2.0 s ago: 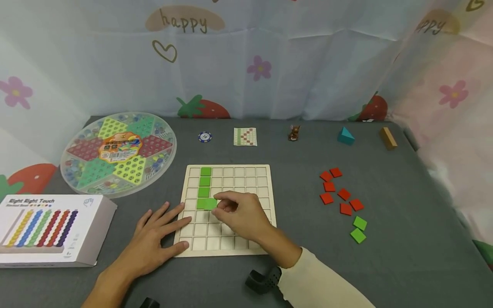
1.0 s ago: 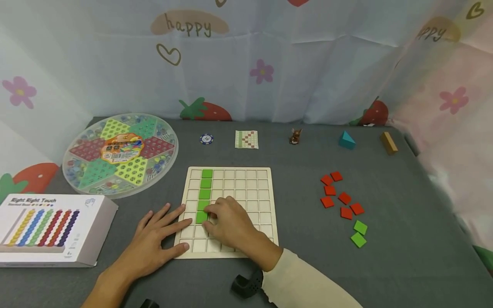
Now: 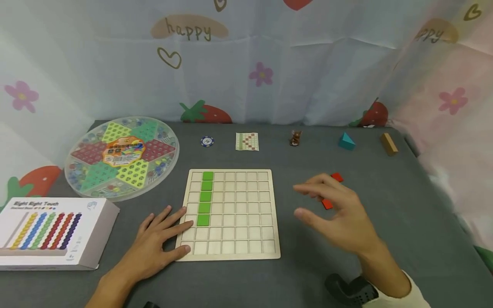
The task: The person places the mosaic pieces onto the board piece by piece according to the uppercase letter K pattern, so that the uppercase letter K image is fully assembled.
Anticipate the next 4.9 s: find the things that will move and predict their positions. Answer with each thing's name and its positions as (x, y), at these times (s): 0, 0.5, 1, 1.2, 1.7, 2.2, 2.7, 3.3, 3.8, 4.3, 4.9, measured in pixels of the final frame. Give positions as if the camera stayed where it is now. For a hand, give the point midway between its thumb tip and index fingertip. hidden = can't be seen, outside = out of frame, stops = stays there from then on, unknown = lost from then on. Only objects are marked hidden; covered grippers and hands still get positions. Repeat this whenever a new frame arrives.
green square tile: (361, 228) (361, 228) (361, 228) (361, 228) (360, 229) (366, 221) (361, 211) (329, 209) (283, 214) (240, 220) (208, 230)
right hand: (288, 198) (342, 202) (354, 218) (353, 221) (348, 224) (354, 217) (351, 211) (321, 209) (278, 212) (237, 217) (207, 226)

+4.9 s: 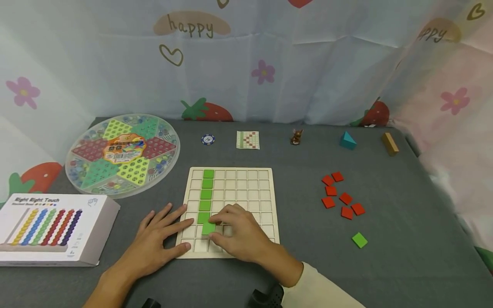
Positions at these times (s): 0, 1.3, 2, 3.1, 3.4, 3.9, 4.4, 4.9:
green square tile: (360, 240) (360, 240) (360, 240) (360, 240) (360, 240) (357, 229) (345, 218) (301, 217)
right hand: (208, 224) (215, 219) (309, 214) (349, 229) (347, 231) (346, 225) (336, 215) (295, 215)

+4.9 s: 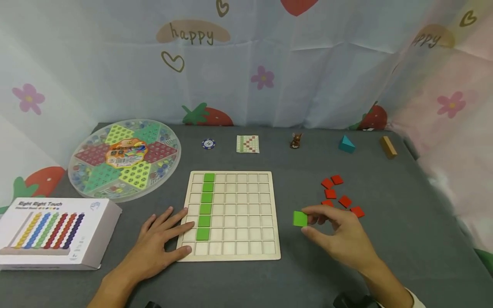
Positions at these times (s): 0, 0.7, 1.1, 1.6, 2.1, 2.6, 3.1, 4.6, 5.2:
green square tile: (300, 219) (238, 230) (218, 236) (203, 246) stops
right hand: (295, 217) (237, 227) (219, 231) (205, 241) (203, 243) (206, 235) (255, 199) (328, 177) (330, 175)

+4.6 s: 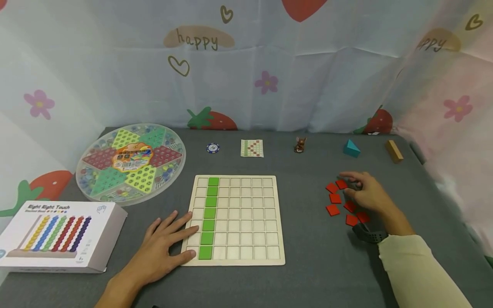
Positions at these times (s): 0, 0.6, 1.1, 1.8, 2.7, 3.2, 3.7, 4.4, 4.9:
red square tile: (341, 184) (346, 181) (347, 171) (312, 165) (267, 172) (261, 178) (256, 181) stops
right hand: (333, 180) (335, 179) (336, 171) (304, 164) (261, 172) (255, 176) (252, 179) (264, 171) (305, 167)

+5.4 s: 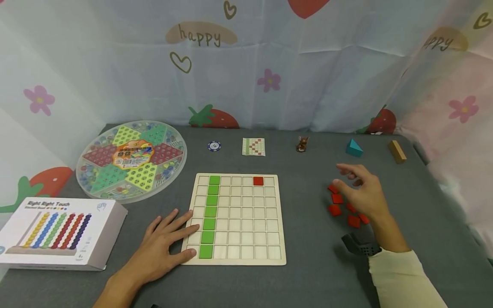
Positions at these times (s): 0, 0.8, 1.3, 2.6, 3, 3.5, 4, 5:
red square tile: (333, 189) (333, 187) (330, 185) (289, 170) (270, 175) (256, 182) (249, 187) (247, 190)
right hand: (326, 172) (323, 183) (322, 182) (282, 170) (264, 174) (250, 181) (245, 185) (251, 181)

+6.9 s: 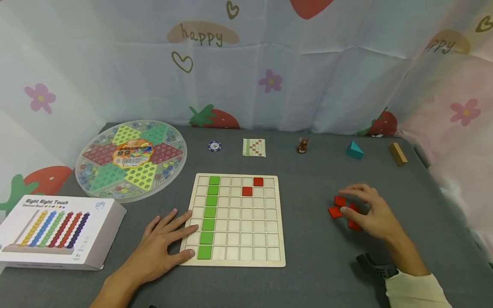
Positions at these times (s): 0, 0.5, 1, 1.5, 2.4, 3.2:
red square tile: (335, 212) (335, 212) (333, 209) (337, 201) (309, 189) (258, 188)
right hand: (331, 198) (326, 204) (325, 205) (327, 199) (300, 188) (253, 187)

